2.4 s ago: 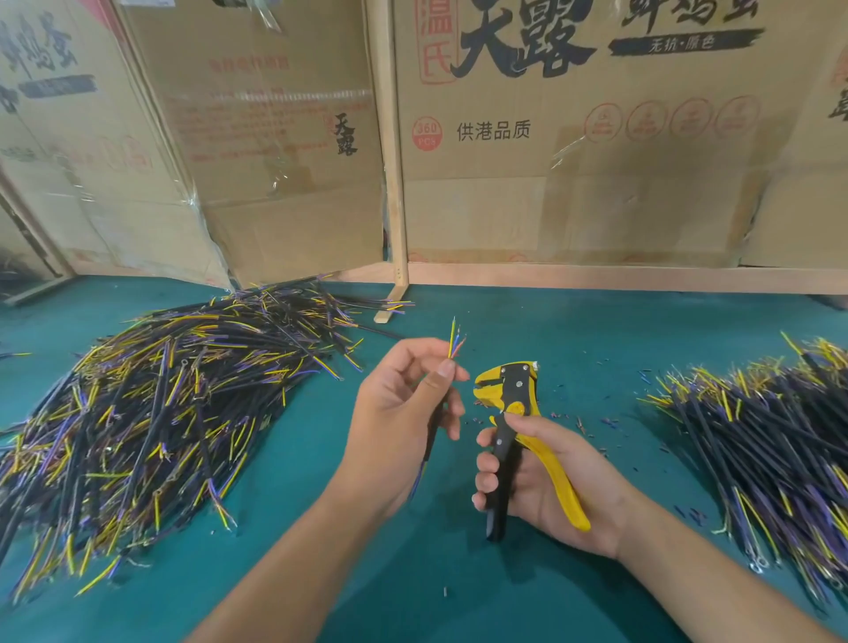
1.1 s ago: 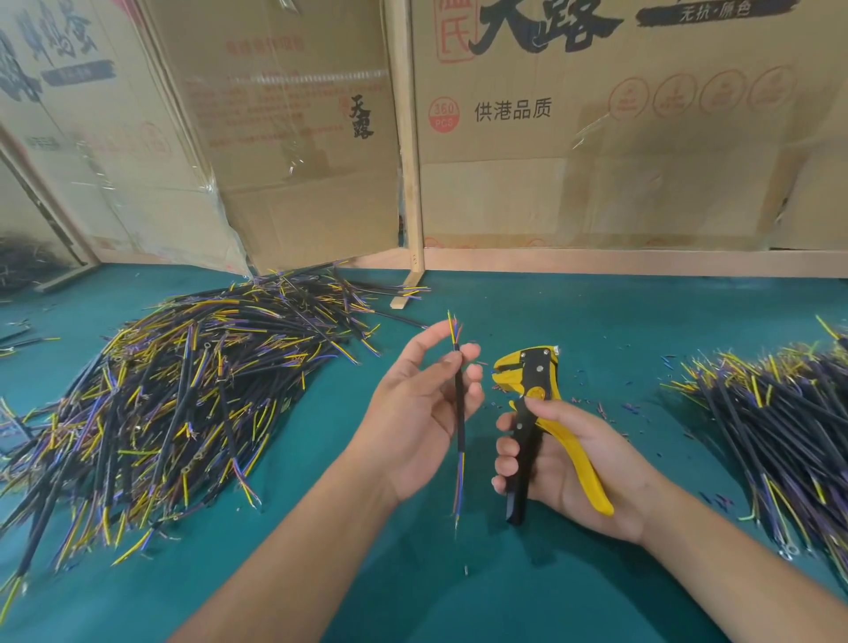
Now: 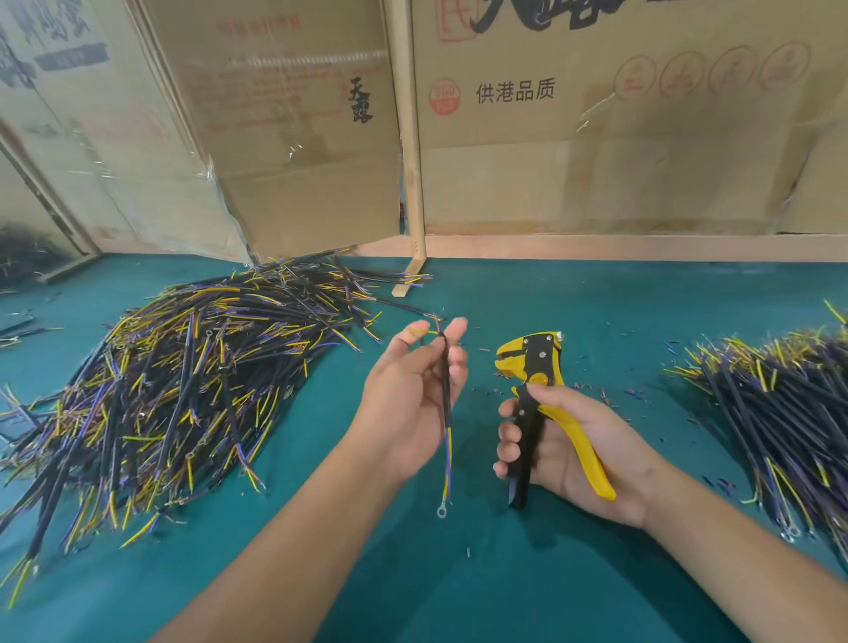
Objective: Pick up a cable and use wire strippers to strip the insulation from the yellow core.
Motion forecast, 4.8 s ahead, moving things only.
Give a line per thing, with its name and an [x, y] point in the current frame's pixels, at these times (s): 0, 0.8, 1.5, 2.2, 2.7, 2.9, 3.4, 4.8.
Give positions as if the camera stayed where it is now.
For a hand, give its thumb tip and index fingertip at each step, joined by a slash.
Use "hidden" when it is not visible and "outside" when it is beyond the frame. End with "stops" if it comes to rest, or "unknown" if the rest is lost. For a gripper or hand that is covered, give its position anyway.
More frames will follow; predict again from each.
yellow and black wire stripper: [538, 398] [539, 397] [545, 411] [539, 426] [542, 428] [545, 427] [554, 424] [554, 417]
black cable with yellow and purple cores: [447, 404] [443, 346] [439, 355] [454, 359] [457, 363] [459, 363] [435, 368] [450, 364]
left hand: [447, 345]/[433, 330] [456, 354]/[454, 334] [454, 364]/[455, 345] [472, 374]/[471, 352] [480, 376]/[470, 354] [481, 378]/[471, 353] [470, 356]/[480, 373] [459, 357]/[456, 375]
right hand: [515, 389]/[498, 415] [517, 391]/[499, 413] [518, 454]/[492, 437] [495, 444]/[493, 450] [495, 423]/[502, 462] [496, 418]/[511, 463] [511, 411]/[524, 464] [512, 402]/[541, 459]

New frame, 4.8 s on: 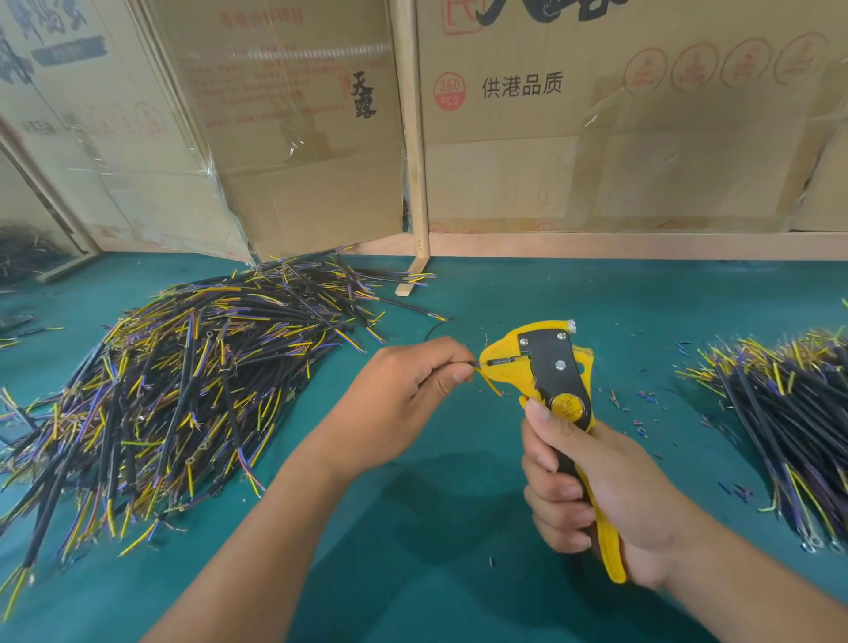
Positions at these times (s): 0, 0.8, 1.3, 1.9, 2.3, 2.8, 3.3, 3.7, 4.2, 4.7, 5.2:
yellow and black wire stripper: [568, 424] [571, 427] [652, 377] [573, 426] [558, 443] [551, 459] [554, 459] [557, 460] [569, 449] [567, 436] [570, 439]
black cable with yellow and purple cores: [457, 367] [463, 373] [405, 343] [415, 378] [427, 383] [436, 388] [442, 390] [445, 393] [472, 395] [468, 388] [465, 392]
left hand: [467, 361]/[464, 379] [453, 365]/[446, 384] [410, 343]/[406, 364] [465, 371]/[405, 391] [461, 398]/[448, 362] [466, 408]/[463, 348] [472, 408]/[472, 355] [467, 411]/[477, 365] [468, 370]/[461, 404] [461, 376]/[449, 406] [459, 378]/[444, 408]
right hand: [524, 409]/[553, 467] [526, 424]/[557, 476] [605, 359]/[619, 404] [539, 426]/[531, 452] [527, 451]/[515, 474] [517, 472]/[518, 498] [519, 449]/[531, 506] [524, 451]/[528, 510] [539, 428]/[551, 500] [533, 430]/[557, 490] [532, 431]/[559, 491]

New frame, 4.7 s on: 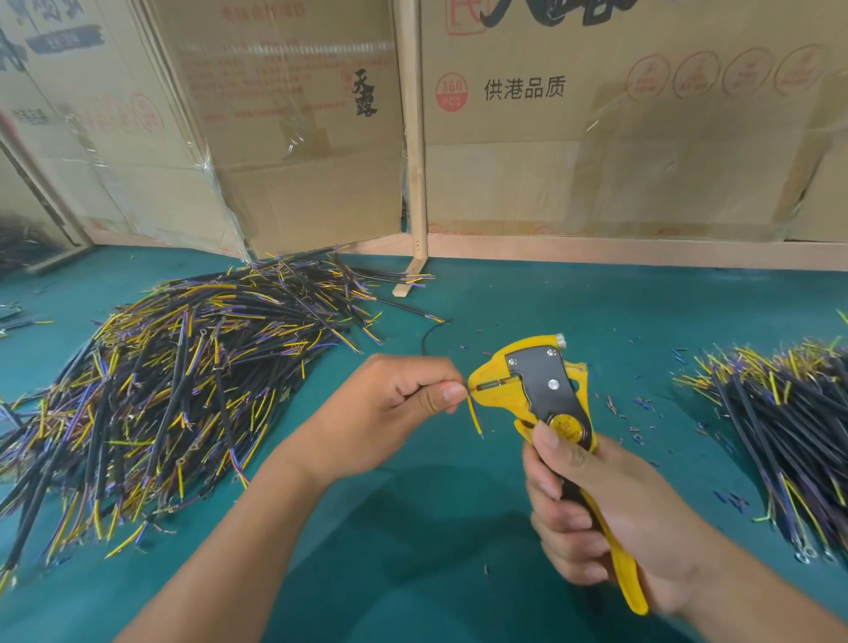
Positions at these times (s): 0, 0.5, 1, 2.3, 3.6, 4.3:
yellow and black wire stripper: [567, 444] [569, 447] [568, 443] [576, 424] [568, 420] [566, 420]
black cable with yellow and purple cores: [466, 392] [463, 396] [463, 399] [434, 406] hidden hidden
left hand: [459, 380]/[446, 410] [457, 382]/[441, 412] [458, 386]/[438, 415] [457, 356]/[480, 367] [317, 314]/[338, 298] [400, 234]/[393, 231]
right hand: [533, 437]/[555, 498] [531, 439]/[556, 498] [529, 442]/[558, 495] [551, 408]/[522, 438] [542, 409]/[515, 437] [537, 404]/[518, 438]

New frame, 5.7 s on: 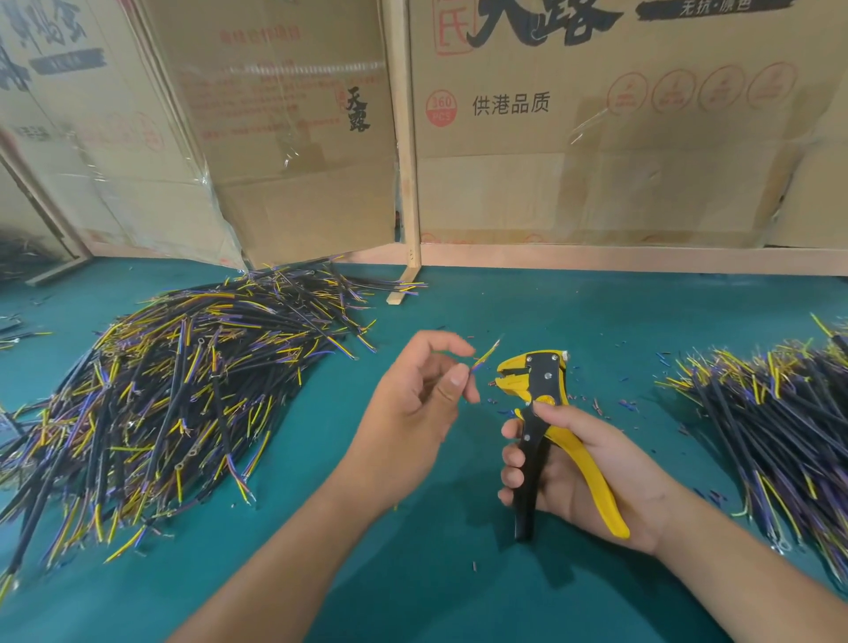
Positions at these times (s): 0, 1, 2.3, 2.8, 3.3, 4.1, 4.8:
yellow and black wire stripper: [545, 423] [545, 422] hidden [576, 461] [602, 429] [574, 440] [561, 463]
black cable with yellow and purple cores: [466, 374] [463, 381] [460, 399] [460, 409] [440, 394] [434, 393] [444, 400]
left hand: [461, 367]/[475, 360] [471, 378]/[463, 386] [474, 404]/[477, 379] [476, 418]/[482, 383] [453, 394]/[459, 384] [461, 393]/[452, 393] [467, 406]/[468, 377]

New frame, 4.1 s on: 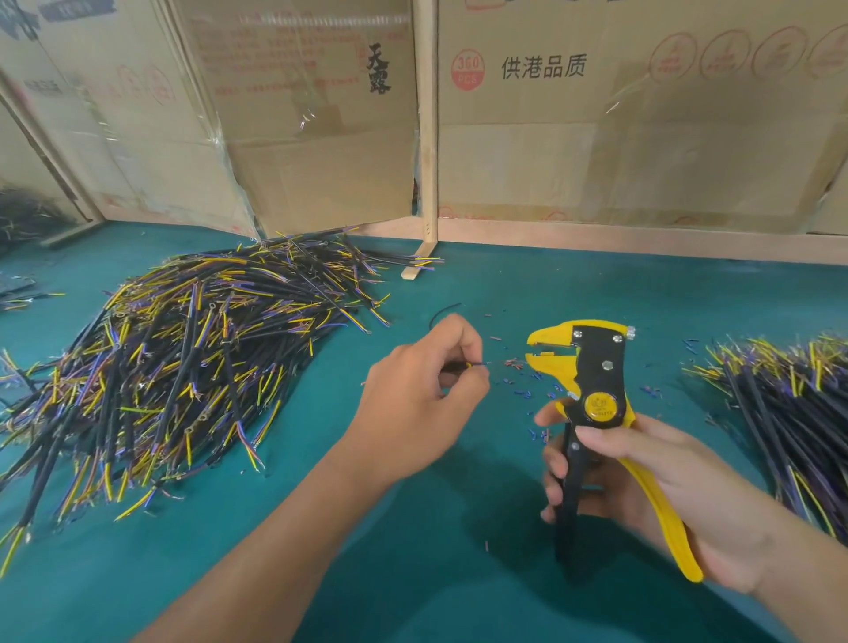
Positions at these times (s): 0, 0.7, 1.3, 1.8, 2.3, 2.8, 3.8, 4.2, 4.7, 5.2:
yellow and black wire stripper: [602, 423] [588, 446] [597, 453] [629, 421] [614, 413] [617, 410] [630, 448] [613, 417] stops
black cable with yellow and purple cores: [453, 367] [463, 375] [472, 384] [471, 384] [465, 373] [470, 389] hidden hidden hidden hidden
left hand: [482, 369]/[472, 369] [488, 383]/[490, 353] [497, 393]/[503, 356] [500, 389]/[496, 359] [513, 402]/[495, 356] [478, 425]/[506, 404] unknown
right hand: [570, 431]/[527, 426] [561, 469]/[521, 455] [555, 461]/[547, 494] [564, 408]/[594, 457] [577, 420]/[552, 431] [580, 411]/[558, 425] [578, 413]/[543, 418] [579, 410]/[562, 430] [577, 409]/[560, 430] [573, 412]/[558, 437]

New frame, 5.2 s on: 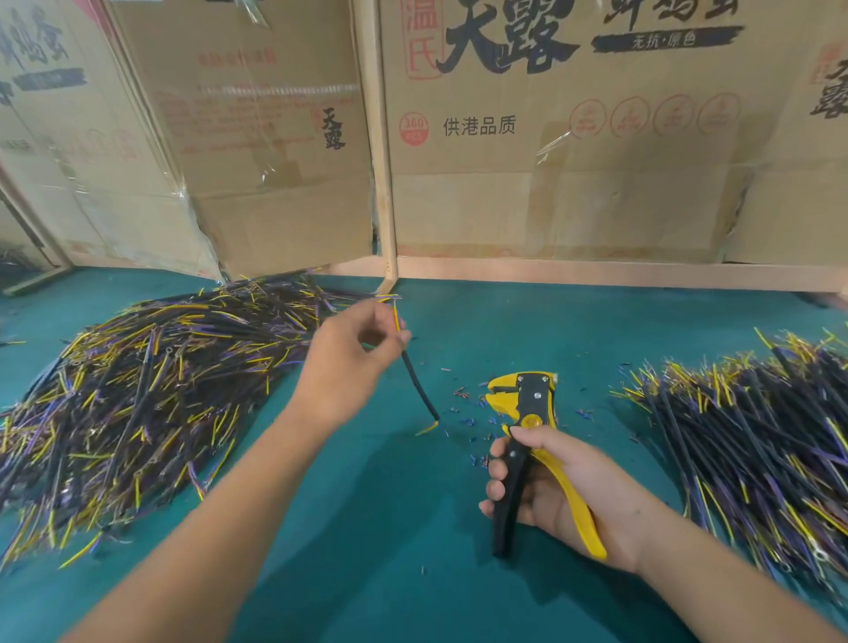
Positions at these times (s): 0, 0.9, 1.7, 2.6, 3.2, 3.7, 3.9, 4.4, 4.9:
yellow and black wire stripper: [531, 439] [530, 438] [530, 439] [528, 438] [543, 434] [539, 441] [549, 440] stops
black cable with yellow and purple cores: [412, 371] [434, 394] [425, 391] [438, 356] [453, 371] [455, 376] [456, 378] [448, 384] [436, 386]
left hand: [404, 336]/[398, 340] [411, 380]/[450, 365] [423, 360]/[432, 345] [436, 359]/[453, 352] [446, 370]/[463, 371] [448, 374]/[465, 373] [453, 379]/[466, 382] [442, 377]/[451, 385] [430, 375]/[436, 386]
right hand: [499, 436]/[488, 460] [499, 435]/[486, 459] [499, 439]/[486, 459] [499, 438]/[483, 459] [520, 443]/[494, 455] [516, 421]/[502, 453] [505, 443]/[520, 479] [506, 430]/[531, 476] [504, 438]/[527, 480]

